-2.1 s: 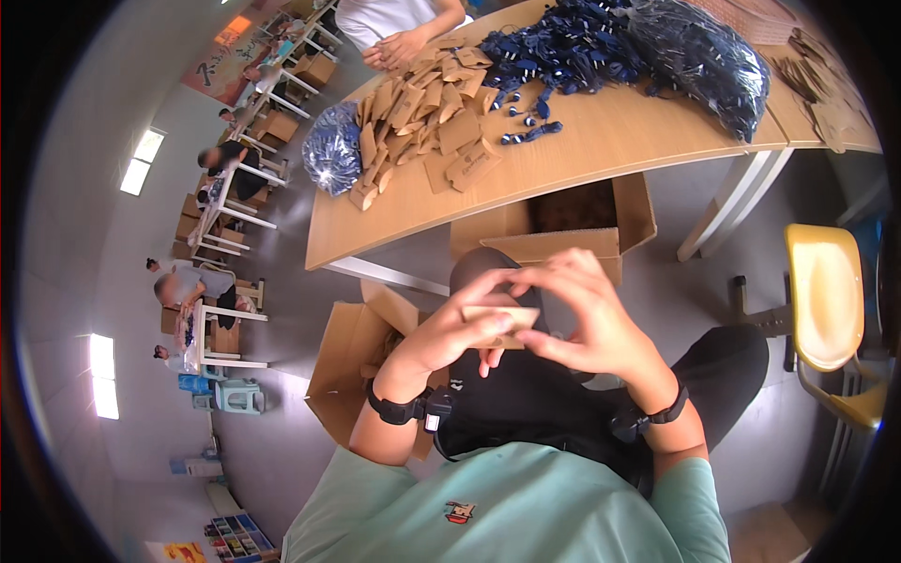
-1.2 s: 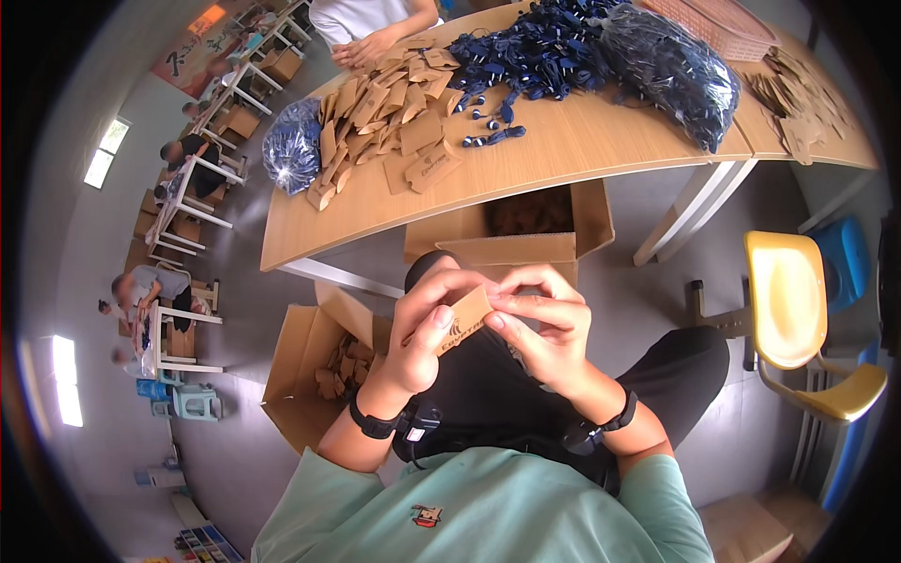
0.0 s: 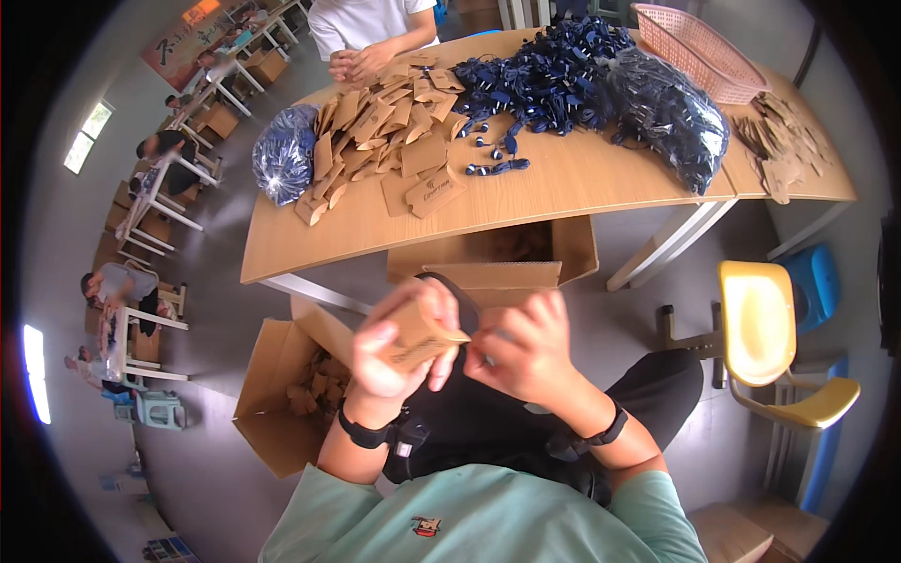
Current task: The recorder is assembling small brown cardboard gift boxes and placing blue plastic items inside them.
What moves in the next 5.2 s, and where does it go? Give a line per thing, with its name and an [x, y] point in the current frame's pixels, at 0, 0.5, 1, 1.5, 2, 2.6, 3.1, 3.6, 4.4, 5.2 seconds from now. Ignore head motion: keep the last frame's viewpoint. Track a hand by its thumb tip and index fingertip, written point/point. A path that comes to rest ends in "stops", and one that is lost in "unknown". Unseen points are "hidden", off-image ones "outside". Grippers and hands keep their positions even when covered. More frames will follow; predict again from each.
brown cardboard pillow box: [420, 338] [456, 303] [605, 161] [588, 181] stops
brown cardboard pillow box: [434, 193] [434, 193] [434, 193] [435, 199] [441, 202] [415, 197] [366, 284] [473, 326] [436, 290] [462, 301]
blue plastic item with cord: hidden hidden hidden [629, 142] [657, 126] [703, 125] [519, 266] [498, 309] [516, 309] [510, 299]
left hand: [388, 324]/[441, 309] [459, 307]/[472, 272] [456, 217]/[447, 181] [450, 212]/[442, 188] [454, 218]/[444, 190] [422, 202]/[419, 191] [354, 284]/[362, 244] [469, 348]/[470, 292] [457, 295]/[460, 277] [487, 304]/[491, 290]
right hand: [484, 348]/[487, 345] [471, 302]/[461, 279] [619, 157]/[624, 151] [646, 147]/[630, 135] [659, 123]/[654, 111] [708, 111]/[698, 105] [526, 262]/[506, 265] [507, 321]/[494, 302] [537, 313]/[509, 302] [531, 321]/[521, 304]

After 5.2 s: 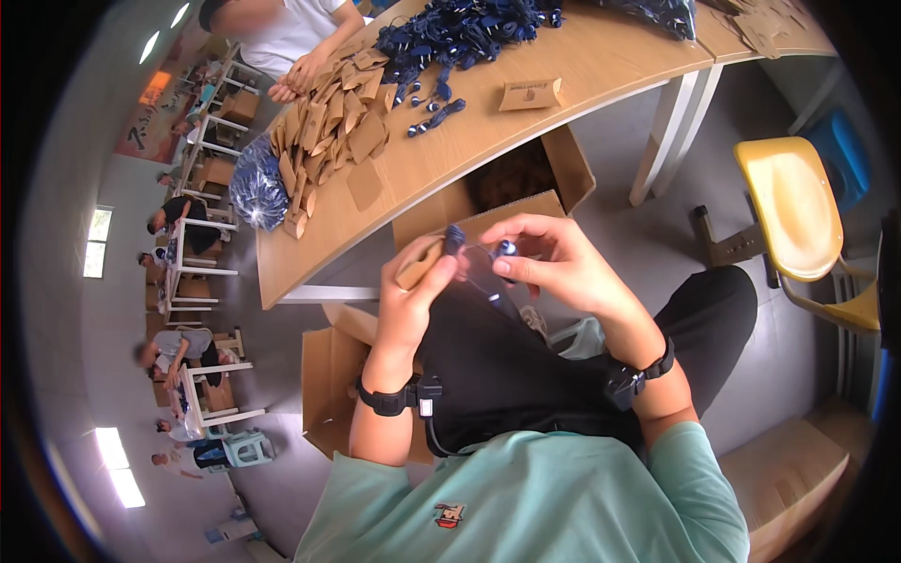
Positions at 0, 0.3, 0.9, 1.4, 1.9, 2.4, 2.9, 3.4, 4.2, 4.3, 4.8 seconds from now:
brown cardboard pillow box: [418, 266] [405, 272] [417, 303] [416, 324] [445, 284] [462, 276] [484, 284] [505, 301] [537, 326] stops
blue plastic item with cord: [473, 249] [447, 252] [474, 295] [481, 313] [505, 268] [510, 255] [532, 259] [581, 247] [576, 234] [576, 235] [579, 243]
left hand: [451, 261]/[456, 244] [418, 255]/[434, 239] [452, 310]/[458, 292] [451, 329]/[463, 303] [471, 279]/[480, 266] [496, 274]/[491, 256] [512, 269]/[508, 250] [561, 295]/[563, 270] [543, 297]/[565, 292] [537, 299]/[560, 290] [566, 325]/[557, 293]
right hand: [497, 267]/[486, 250] [496, 280]/[483, 239] [487, 310]/[482, 289] [514, 350]/[481, 307] [523, 268]/[513, 265] [507, 270]/[534, 269] [519, 251]/[490, 250] [621, 205]/[574, 229] [613, 195]/[570, 206] [610, 197]/[567, 207] [613, 216]/[570, 211]

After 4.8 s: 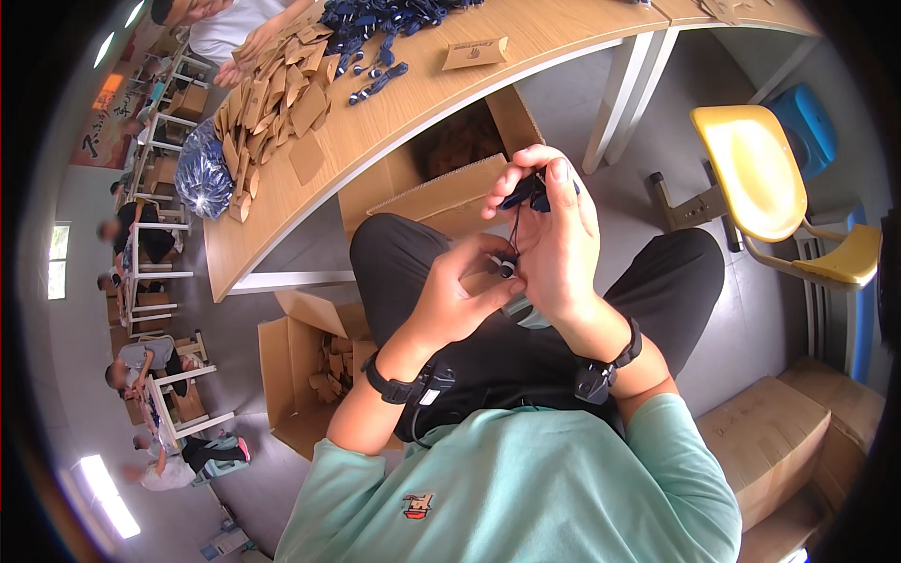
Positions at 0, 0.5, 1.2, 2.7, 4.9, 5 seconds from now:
brown cardboard pillow box: [483, 286] [475, 296] [459, 306] [448, 296] [462, 314] [462, 314]
blue plastic item with cord: [528, 194] [528, 202] [516, 219] [507, 215] stops
left hand: [521, 284]/[509, 252] [489, 264]/[494, 239] [453, 256]/[460, 235] [427, 257]/[464, 252] [460, 275]/[473, 263] [459, 277]/[470, 265]
right hand: [562, 159]/[516, 158] [560, 171]/[512, 167] [516, 213]/[480, 204] [505, 211]/[467, 208] [512, 197]/[468, 208] [509, 199]/[467, 209]

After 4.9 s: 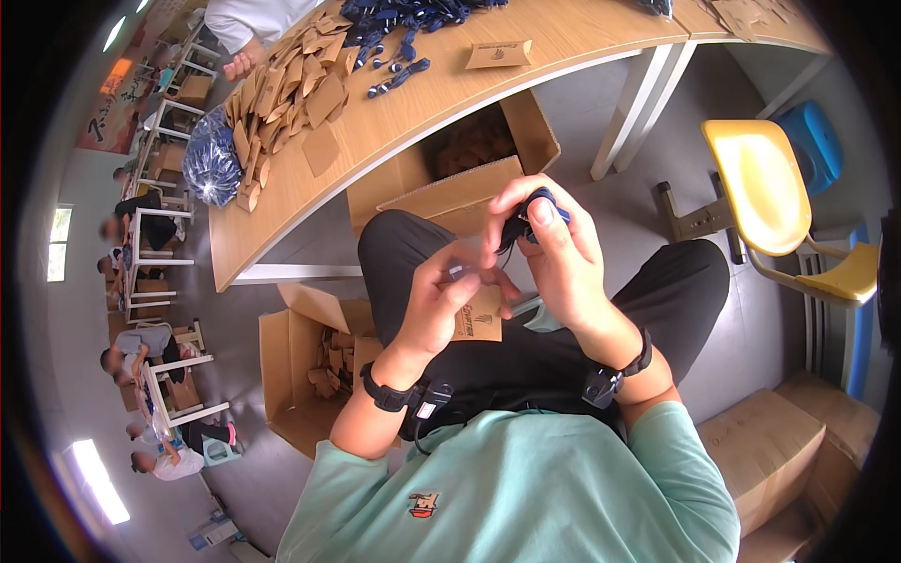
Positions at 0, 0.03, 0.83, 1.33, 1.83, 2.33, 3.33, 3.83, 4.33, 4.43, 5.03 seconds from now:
brown cardboard pillow box: [477, 314] [477, 314] [470, 313] [470, 313] [481, 323] [467, 316] [475, 316] [449, 304] hidden hidden hidden
blue plastic item with cord: [527, 220] [526, 220] [523, 216] [514, 224] [509, 224] [507, 224] [508, 226] [488, 277] [427, 280] [414, 276] [376, 282]
left hand: [478, 275]/[490, 263] [476, 277]/[487, 266] [459, 282]/[491, 264] [504, 309]/[508, 297] [475, 291]/[512, 295] [496, 305]/[508, 308] [480, 303]/[503, 303] [488, 296]/[486, 283] [440, 285]/[436, 258] [429, 282]/[426, 256] [411, 294]/[407, 269]
right hand: [539, 200]/[493, 209] [537, 202]/[492, 209] [531, 194]/[491, 204] [521, 203]/[480, 214] [513, 207]/[473, 219] [511, 208]/[471, 220] [497, 222]/[461, 231] [463, 292]/[450, 274] [410, 294]/[409, 274] [399, 286]/[398, 271] [362, 292]/[361, 282]

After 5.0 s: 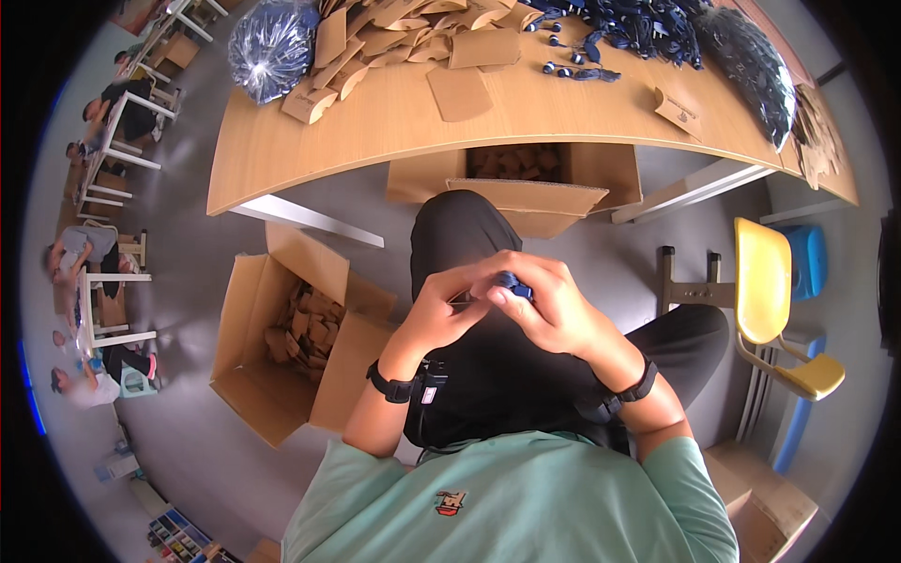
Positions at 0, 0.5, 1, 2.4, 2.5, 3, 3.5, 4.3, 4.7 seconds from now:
brown cardboard pillow box: hidden [483, 324] [529, 332] [533, 291] [536, 278] [552, 105] [551, 104] [535, 86] [548, 87]
blue plastic item with cord: [510, 286] [531, 298] [584, 299] hidden hidden [541, 93] [529, 96] [533, 76] [540, 77]
left hand: [494, 297]/[502, 269] [520, 326]/[524, 303] [552, 336]/[559, 292] [571, 303]/[566, 311] [579, 299]/[574, 277] [572, 112]/[578, 96] [560, 112]/[572, 101] [560, 102]/[568, 94] [558, 103]/[557, 71]
right hand: [489, 292]/[482, 277] [519, 310]/[493, 299] [570, 306]/[543, 283] [562, 273]/[536, 250] [563, 266]/[541, 236] [551, 113]/[559, 87] [542, 104]/[544, 90] [557, 91]/[570, 81] [549, 100]/[568, 52]

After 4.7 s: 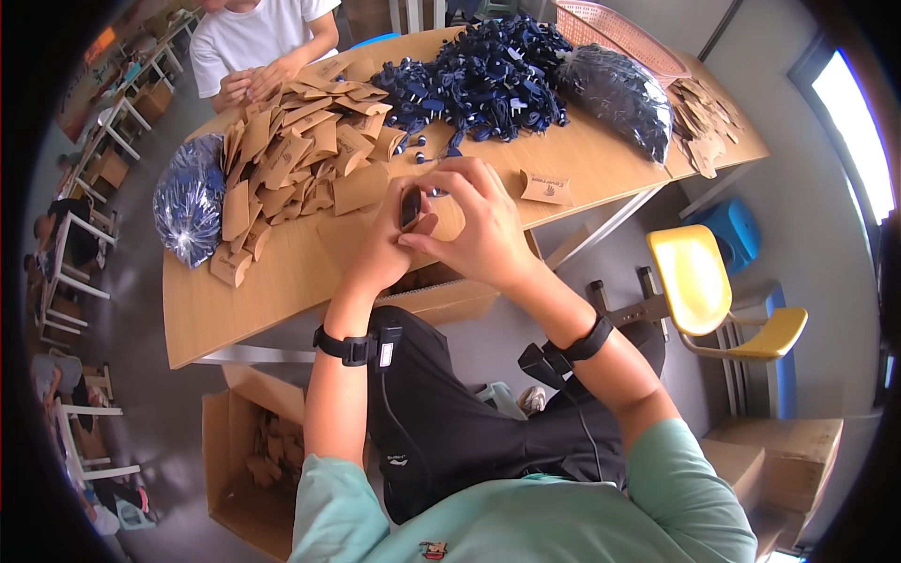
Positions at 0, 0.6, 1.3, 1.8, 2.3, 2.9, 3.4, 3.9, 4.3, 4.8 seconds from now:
brown cardboard pillow box: [418, 214] [420, 204] [413, 205] [421, 204] [421, 204] [417, 206] [423, 206] [424, 205] [428, 210] [443, 228]
left hand: [434, 220]/[427, 189] [430, 212]/[413, 183] [422, 210]/[422, 185] [424, 207]/[427, 187] [429, 211]/[428, 188] [431, 214]/[426, 190] [429, 206]/[445, 187] [407, 193]/[426, 181] [411, 200]/[431, 196] [422, 231]/[416, 209]
right hand: [419, 231]/[423, 185] [434, 208]/[434, 194] [422, 185]/[437, 180] [430, 195]/[417, 174] [444, 207]/[448, 189] [434, 198]/[435, 199] [437, 189]/[449, 186] [436, 192]/[408, 183] [434, 193]/[405, 188] [438, 241]/[448, 203]

